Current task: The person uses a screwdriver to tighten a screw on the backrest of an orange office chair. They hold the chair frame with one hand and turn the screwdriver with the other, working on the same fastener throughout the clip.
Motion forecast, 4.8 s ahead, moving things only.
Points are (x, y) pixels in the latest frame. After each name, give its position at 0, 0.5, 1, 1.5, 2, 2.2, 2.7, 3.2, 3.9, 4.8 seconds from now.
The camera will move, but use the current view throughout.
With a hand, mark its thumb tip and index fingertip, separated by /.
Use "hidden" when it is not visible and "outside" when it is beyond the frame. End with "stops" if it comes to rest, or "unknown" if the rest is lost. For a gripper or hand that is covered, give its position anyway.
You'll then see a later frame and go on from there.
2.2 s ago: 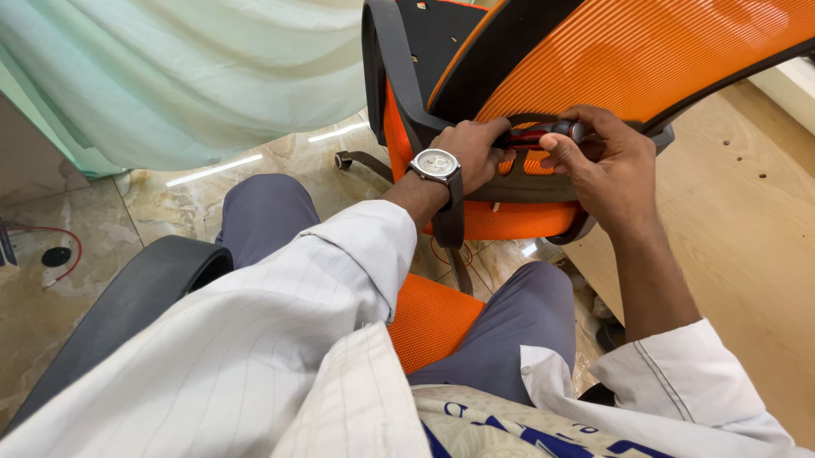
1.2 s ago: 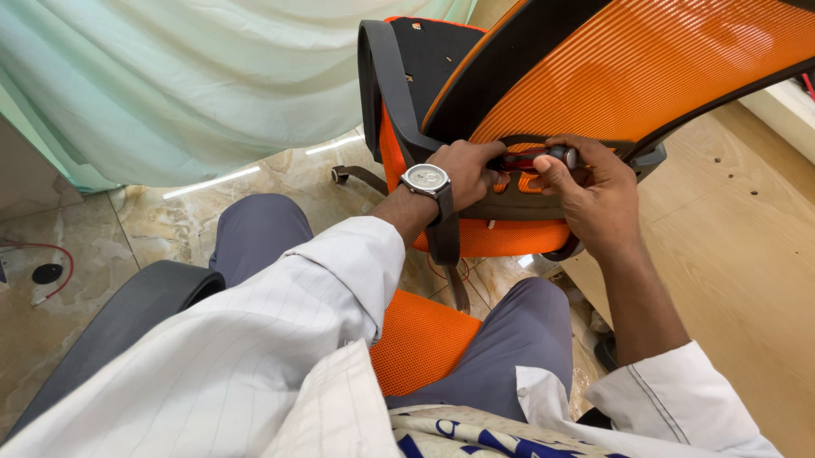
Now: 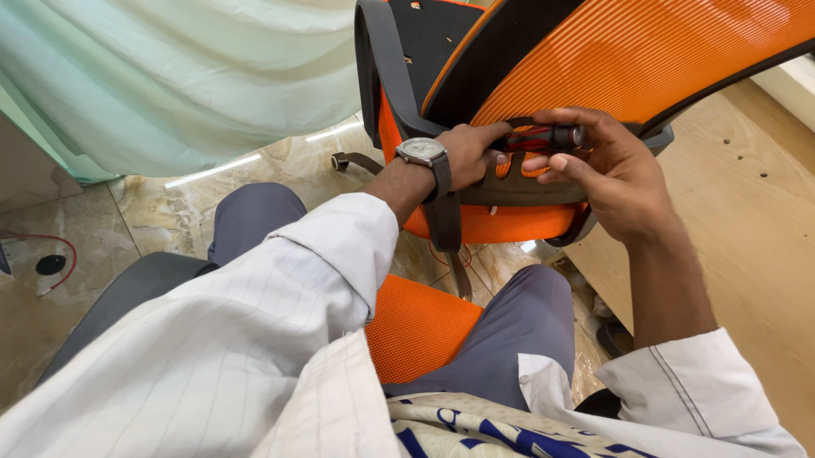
red and black screwdriver: (537, 139) (540, 142) (547, 152) (543, 136) (537, 139) (537, 140) (538, 139) (535, 134) (533, 137) (521, 137)
left hand: (507, 154)/(512, 130) (509, 157)/(509, 135) (516, 155)/(503, 137) (515, 149)/(514, 129) (511, 156)/(509, 131) (503, 161)/(500, 133) (510, 151)/(512, 127) (508, 150)/(516, 126) (497, 157)/(506, 129) (500, 153)/(486, 139)
right hand: (556, 159)/(553, 120) (549, 160)/(552, 123) (549, 165)/(567, 126) (559, 151)/(566, 112) (558, 152)/(563, 112) (550, 144)/(566, 119) (550, 139)/(555, 111) (555, 145)/(557, 111) (545, 146)/(562, 119) (545, 148)/(548, 115)

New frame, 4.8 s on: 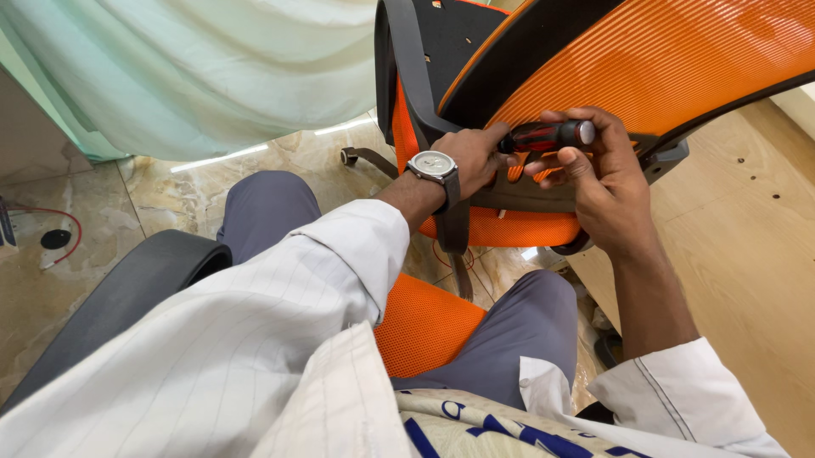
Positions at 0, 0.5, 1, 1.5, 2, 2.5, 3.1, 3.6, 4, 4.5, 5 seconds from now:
red and black screwdriver: (541, 137) (535, 160) (540, 151) (538, 164) (548, 153) (559, 142) (558, 142) (558, 145) (557, 148) (558, 143) (552, 141)
left hand: (517, 153)/(503, 138) (490, 187)/(486, 177) (481, 164)/(479, 162) (477, 168)/(485, 155) (515, 169)/(521, 140) (531, 160)/(525, 137) (535, 159)/(528, 136) (537, 163)/(530, 133) (539, 169)/(526, 140) (529, 166)/(524, 136) (521, 161)/(518, 134)
right hand: (567, 150)/(571, 117) (557, 160)/(561, 138) (569, 167)/(566, 130) (549, 189)/(565, 153) (555, 174)/(590, 155) (580, 148)/(590, 126) (570, 143)/(584, 128) (574, 148)/(581, 137) (578, 151)/(582, 132) (581, 146)/(586, 123) (572, 153)/(580, 122)

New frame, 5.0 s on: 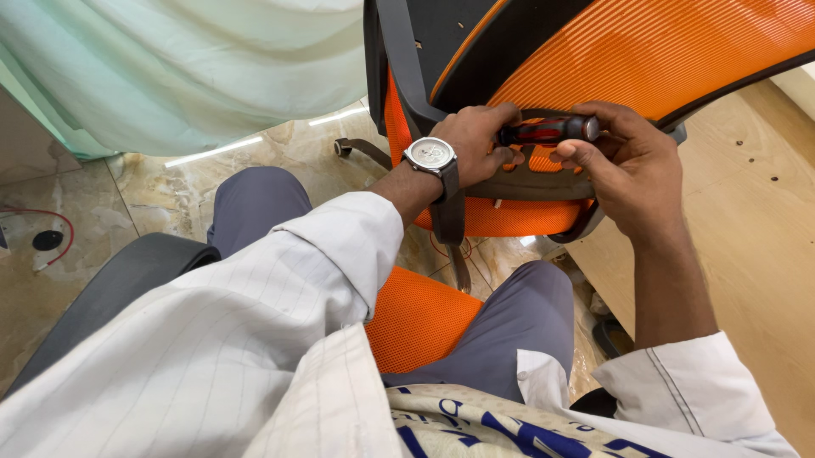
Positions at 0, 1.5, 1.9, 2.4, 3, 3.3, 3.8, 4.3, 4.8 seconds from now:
right hand: (565, 142)/(573, 111) (552, 148)/(566, 109) (578, 149)/(601, 97) (555, 147)/(564, 108) (558, 136)/(571, 110) (565, 138)/(572, 107) (559, 139)/(572, 116) (556, 141)/(572, 117) (557, 141)/(566, 112)

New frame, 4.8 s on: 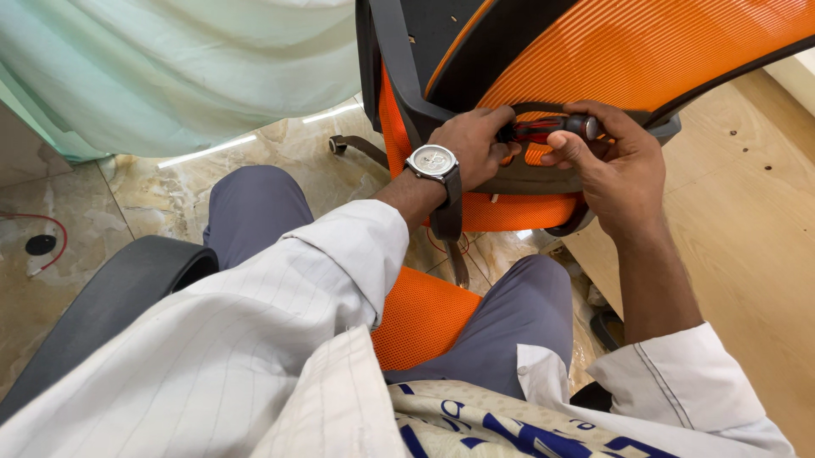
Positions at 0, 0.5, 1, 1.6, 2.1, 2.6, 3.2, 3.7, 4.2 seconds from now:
left hand: (515, 146)/(510, 124) (519, 151)/(513, 126) (518, 144)/(515, 121) (518, 148)/(512, 121) (523, 146)/(512, 116) (521, 152)/(520, 121) (522, 145)/(519, 118) (516, 142)/(515, 116) (488, 136)/(488, 132)
right hand: (557, 140)/(566, 110) (552, 134)/(573, 124) (552, 132)/(566, 118) (538, 143)/(558, 117) (558, 125)/(575, 99) (568, 142)/(566, 119) (566, 136)/(571, 106) (576, 131)/(577, 103) (562, 144)/(563, 119)

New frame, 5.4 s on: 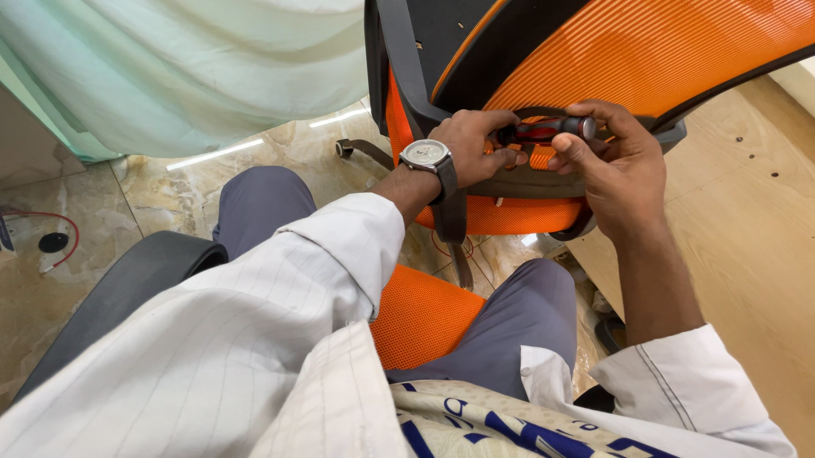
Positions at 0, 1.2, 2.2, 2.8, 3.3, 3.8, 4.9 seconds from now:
right hand: (555, 138)/(568, 110) (568, 136)/(573, 115) (560, 133)/(578, 112) (566, 129)/(574, 109) (568, 125)/(564, 122) (550, 145)/(566, 126) (564, 141)/(579, 124)

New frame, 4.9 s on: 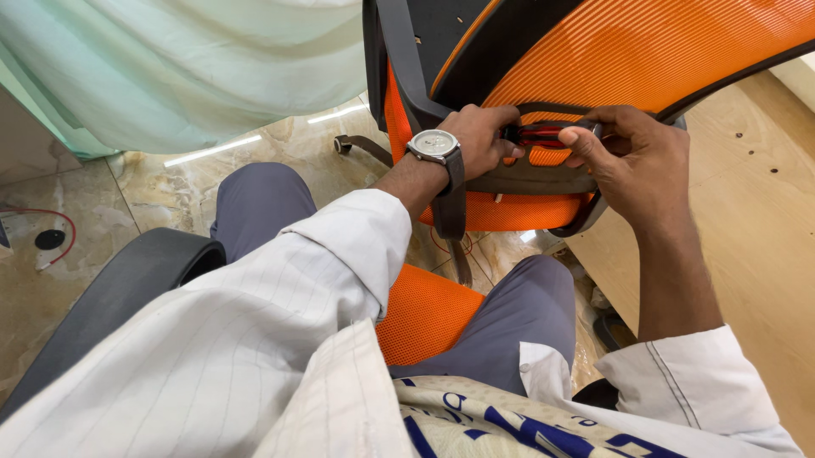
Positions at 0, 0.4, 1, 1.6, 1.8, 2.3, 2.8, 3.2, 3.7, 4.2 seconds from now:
right hand: (567, 138)/(582, 121) (581, 130)/(587, 109) (569, 140)/(578, 119) (572, 145)/(582, 121) (578, 151)/(575, 113) (589, 142)/(590, 112) (582, 142)/(590, 116) (578, 153)/(578, 116) (577, 147)/(585, 119) (578, 145)/(587, 119)

